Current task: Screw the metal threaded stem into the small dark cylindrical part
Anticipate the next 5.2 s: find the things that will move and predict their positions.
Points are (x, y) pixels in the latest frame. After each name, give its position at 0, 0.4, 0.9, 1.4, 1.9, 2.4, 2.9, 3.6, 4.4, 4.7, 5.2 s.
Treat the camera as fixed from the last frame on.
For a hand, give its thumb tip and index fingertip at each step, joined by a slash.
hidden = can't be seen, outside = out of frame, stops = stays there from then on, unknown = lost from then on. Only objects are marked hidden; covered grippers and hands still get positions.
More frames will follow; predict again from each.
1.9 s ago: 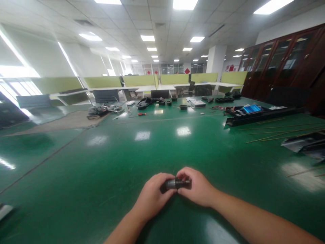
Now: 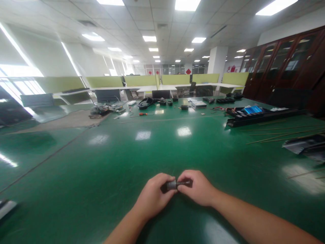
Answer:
small dark cylindrical part with metal threaded stem: (172, 185) (172, 185) (171, 185) (171, 185) (171, 185) (170, 184) (169, 183) (167, 182) (166, 181) stops
left hand: (173, 190)/(175, 183) (173, 189)/(175, 183) (173, 190)/(175, 182) (173, 189)/(174, 183) (173, 190)/(174, 182) (172, 188)/(173, 181) (171, 188)/(173, 180) (170, 186)/(171, 178) (168, 185)/(170, 177) stops
right hand: (180, 187)/(178, 186) (180, 187)/(178, 186) (180, 188)/(179, 186) (180, 187)/(179, 186) (180, 186)/(179, 185) (180, 185)/(179, 184) (181, 184)/(180, 184) (181, 182)/(180, 181) stops

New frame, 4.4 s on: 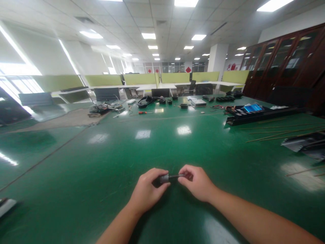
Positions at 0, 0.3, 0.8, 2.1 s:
right hand: (180, 179)/(179, 178) (181, 178)/(180, 178) (181, 178)/(180, 177) (183, 169)/(184, 174)

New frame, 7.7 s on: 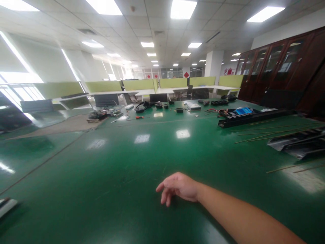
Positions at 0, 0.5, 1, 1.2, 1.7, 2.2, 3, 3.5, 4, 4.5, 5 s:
small dark cylindrical part with metal threaded stem: hidden hidden (155, 177) (155, 178) (159, 178) (159, 181) stops
right hand: (163, 184)/(157, 194) (163, 191)/(158, 185) (167, 183)/(165, 168) (168, 188)/(165, 171) (169, 185)/(164, 175) (167, 183)/(164, 180) (167, 186)/(164, 183) (168, 187)/(165, 184) (168, 187)/(167, 185) (166, 186)/(166, 184) (166, 185)/(166, 183)

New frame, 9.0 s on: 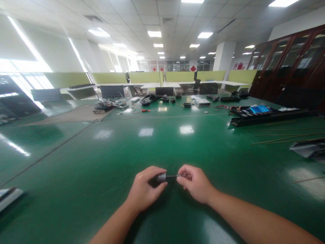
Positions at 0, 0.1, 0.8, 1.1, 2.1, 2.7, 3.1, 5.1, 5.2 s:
right hand: (178, 179)/(178, 178) (179, 179)/(179, 178) (179, 178)/(179, 177) (178, 178)/(179, 178) (178, 170)/(182, 186) (173, 177)/(175, 180) (174, 175)/(176, 189) (173, 178)/(168, 185) (174, 179)/(168, 185)

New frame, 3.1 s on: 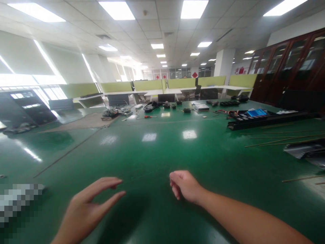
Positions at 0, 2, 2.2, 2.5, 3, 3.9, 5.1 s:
small dark cylindrical part with metal threaded stem: hidden hidden hidden hidden (112, 177) (164, 180) (165, 182)
right hand: (169, 173)/(171, 185) (168, 175)/(164, 182) (168, 176)/(164, 182) (168, 177)/(164, 182) (167, 178)/(164, 183) (175, 184)/(171, 175) (172, 184)/(170, 182)

